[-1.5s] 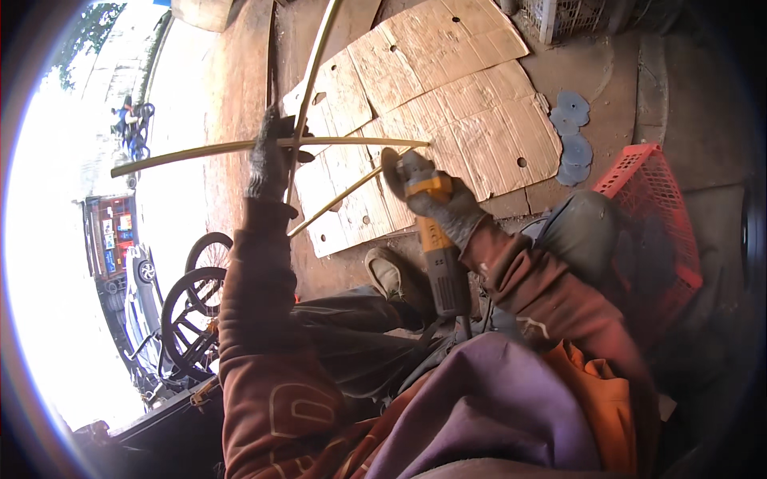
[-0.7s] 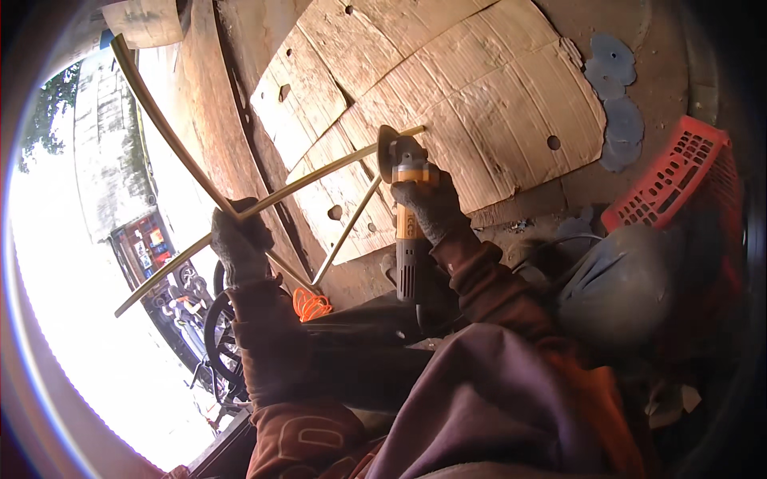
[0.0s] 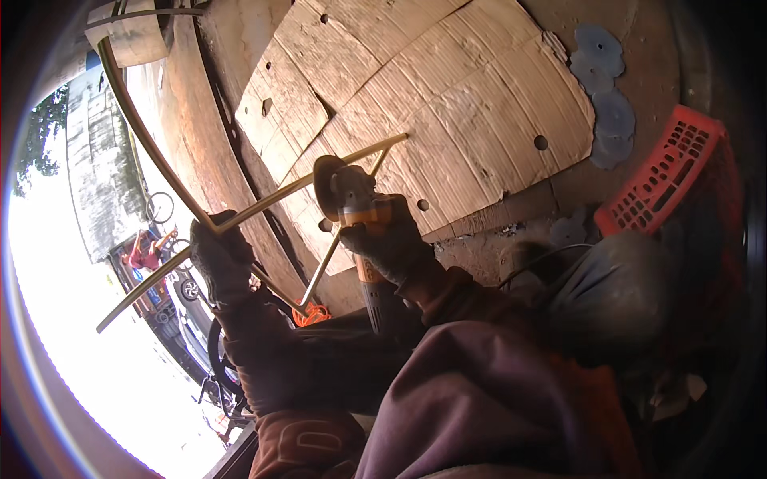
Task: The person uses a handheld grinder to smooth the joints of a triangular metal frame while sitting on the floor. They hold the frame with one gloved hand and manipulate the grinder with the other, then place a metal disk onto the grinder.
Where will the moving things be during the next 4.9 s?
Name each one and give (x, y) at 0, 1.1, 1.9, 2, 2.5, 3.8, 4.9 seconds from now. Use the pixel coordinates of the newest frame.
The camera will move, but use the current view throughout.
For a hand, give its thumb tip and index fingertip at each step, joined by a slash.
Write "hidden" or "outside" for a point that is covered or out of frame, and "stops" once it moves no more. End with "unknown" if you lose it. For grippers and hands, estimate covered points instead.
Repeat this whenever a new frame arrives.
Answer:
triangular gold metal tube frame: (297, 186) (305, 177) (299, 189) (299, 197) (301, 192) (287, 201) (265, 222)
orange and gray angle grinder: (367, 230) (404, 222) (392, 229) (378, 237) (380, 234) (354, 265) (333, 277)
left hand: (192, 218)/(226, 215) (188, 213)/(221, 210) (223, 230)/(233, 216) (224, 232)/(234, 218) (218, 236)/(235, 222) (211, 224)/(240, 227) (229, 230)/(244, 222)
right hand: (356, 223)/(373, 201) (396, 193)/(401, 183) (368, 213)/(377, 202) (354, 230)/(369, 209) (360, 238)/(375, 212) (346, 254)/(362, 228) (329, 261)/(338, 244)

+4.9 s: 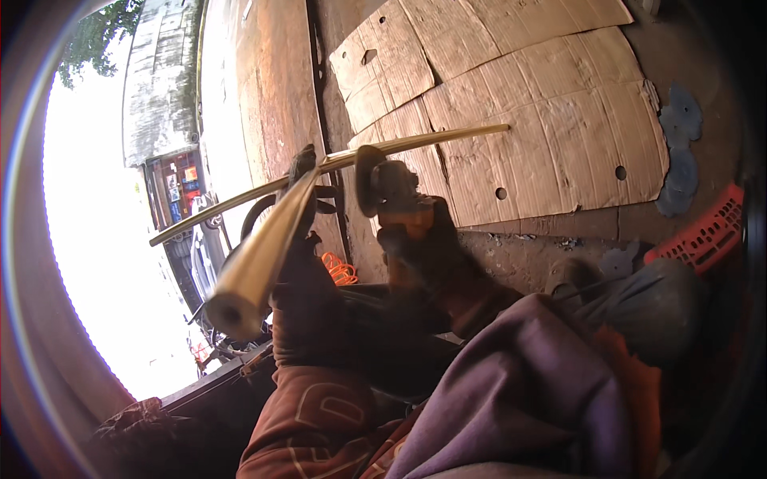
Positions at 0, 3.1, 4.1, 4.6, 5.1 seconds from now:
triangular gold metal tube frame: (348, 157) (409, 142) (400, 147) (406, 144) (406, 144)
orange and gray angle grinder: (405, 228) (487, 198) (482, 204) (475, 199) (489, 198)
left hand: (310, 151)/(324, 151) (305, 146)/(299, 119) stops
right hand: (408, 210)/(419, 197) (490, 175)/(495, 170) (476, 180)/(485, 173) (465, 184)/(473, 175) (489, 171)/(491, 167)

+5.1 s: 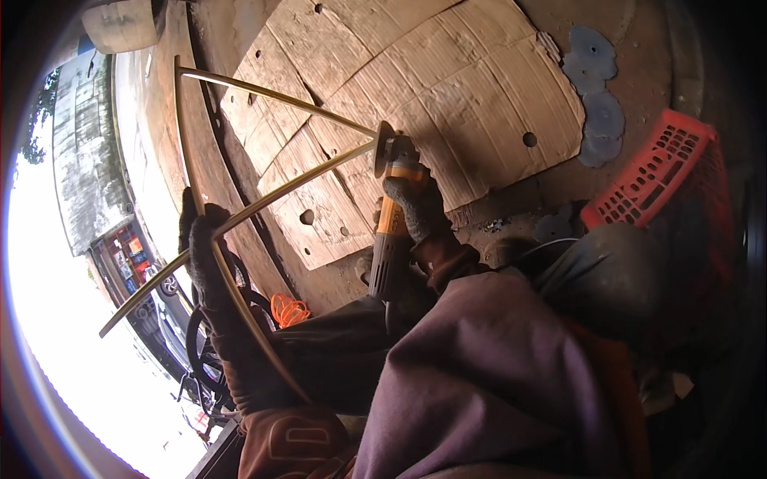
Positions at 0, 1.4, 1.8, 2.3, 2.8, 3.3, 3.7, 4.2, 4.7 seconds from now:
triangular gold metal tube frame: (297, 182) (257, 222) (297, 211) (300, 205) (268, 237) (285, 251) (277, 249) (285, 234) (306, 209)
orange and gray angle grinder: (394, 210) (336, 280) (333, 298) (334, 293) (349, 273) (353, 270) (348, 276) (355, 262) (405, 212)
left hand: (201, 222)/(191, 195) (191, 230)/(208, 192) (202, 244)/(220, 213) (212, 246)/(227, 222) (220, 250)/(241, 230) (251, 274)/(261, 265) (241, 268)/(258, 259) (230, 263)/(256, 254) (226, 261)/(253, 253)
right hand: (386, 184)/(390, 176) (304, 279)/(307, 247) (312, 292)/(316, 256) (312, 304)/(320, 269) (322, 270)/(335, 233) (326, 270)/(339, 236) (324, 281)/(341, 241) (331, 270)/(352, 230) (382, 202)/(401, 180)

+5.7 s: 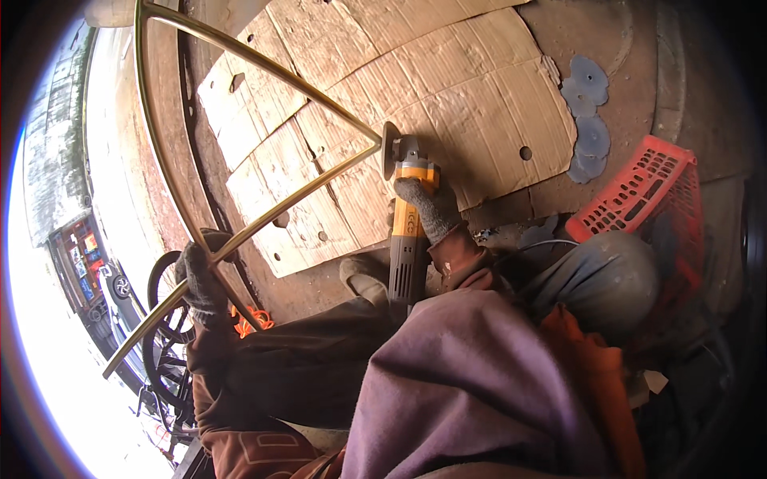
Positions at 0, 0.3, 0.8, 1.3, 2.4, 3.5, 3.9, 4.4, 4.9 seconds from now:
triangular gold metal tube frame: (294, 199) (295, 196) (284, 189) (278, 194) (289, 194) (268, 320) (437, 228) (472, 199) (487, 184)
orange and gray angle grinder: (410, 210) (401, 215) (369, 234) (357, 247) (387, 232) hidden (610, 473) (562, 466) (520, 449)
left hand: (189, 247)/(222, 239) (185, 243)/(221, 239) (178, 224)/(214, 220) (180, 226)/(213, 219) (206, 229)/(218, 228) (85, 325)/(126, 294) (289, 188)/(293, 205) (338, 132)/(348, 140) (371, 126)/(372, 140)
right hand: (397, 183)/(406, 171) (388, 198)/(394, 183) (348, 228)/(361, 205) (330, 248)/(350, 213) (370, 216)/(383, 193) unknown

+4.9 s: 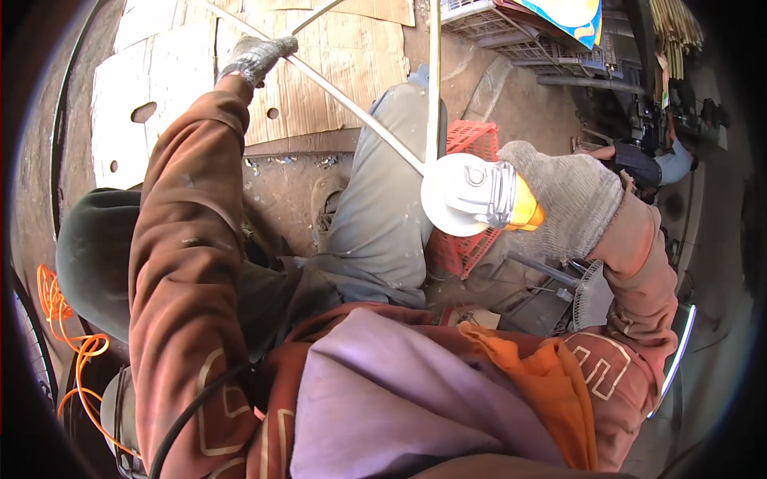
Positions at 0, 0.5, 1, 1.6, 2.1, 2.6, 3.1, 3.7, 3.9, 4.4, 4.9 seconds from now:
triangular gold metal tube frame: (357, 110) (365, 107) (363, 105) (361, 103) (357, 96) (340, 80) (323, 71) (356, 98) (367, 108) (380, 113) (370, 101)
orange and gray angle grinder: (491, 198) (471, 179) (463, 156) (462, 156) (453, 162) (382, 77) (352, 71) (330, 36) (342, 48) (404, 7) (547, 207)
left hand: (296, 43)/(277, 59) (302, 41)/(285, 54) (302, 41)/(284, 57) (310, 38)/(287, 55) (307, 28)/(282, 58) (294, 27)/(291, 59) (289, 28)/(290, 60) (291, 30)/(292, 59) (290, 30)/(292, 60) (289, 24)/(279, 55) (306, 18)/(293, 32)
right hand: (516, 227)/(517, 172) (491, 202)/(493, 153) (498, 176)/(491, 130) (497, 178)/(490, 128) (478, 186)/(471, 130) (411, 102)/(407, 48) (381, 94)/(376, 47) (358, 54)/(358, 19) (366, 60)/(358, 28) (423, 55)/(398, 15) (541, 245)/(554, 189)

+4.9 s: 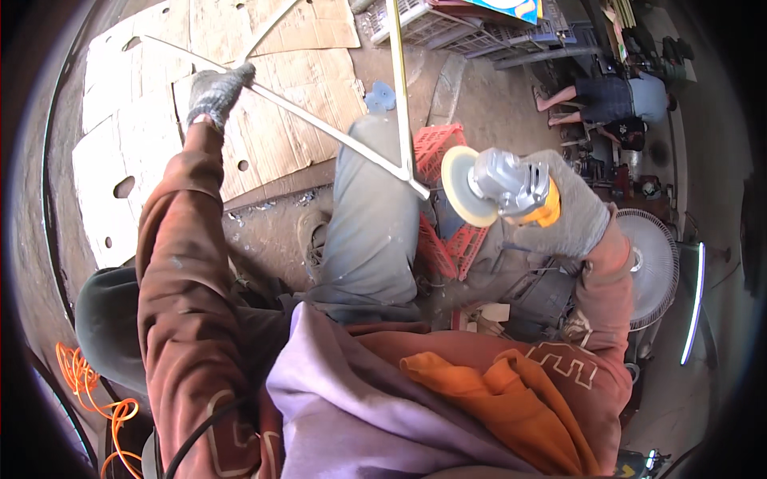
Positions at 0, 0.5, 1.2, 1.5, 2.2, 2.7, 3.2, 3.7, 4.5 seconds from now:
triangular gold metal tube frame: (330, 131) (340, 109) (167, 173) (189, 179) (197, 189) (190, 218) (195, 193) (213, 159) (211, 168)
orange and gray angle grinder: (515, 192) (507, 215) (360, 190) (292, 233) (270, 233) (283, 216) (355, 77) (274, 204) (273, 187)
left hand: (251, 66)/(243, 81) (259, 14)/(242, 28) (112, 22)/(104, 12) (145, 50)/(128, 36) (193, 30)/outside (201, 35)/outside (204, 33)/outside (189, 42)/outside (196, 30)/outside
right hand: (519, 231)/(518, 173) (511, 263)/(517, 192) (358, 180)/(324, 164) (270, 235)/(247, 212) (259, 250)/(239, 216) (267, 225)/(259, 197) (374, 95)/(365, 57) (280, 226)/(259, 192) (256, 193)/(245, 171)

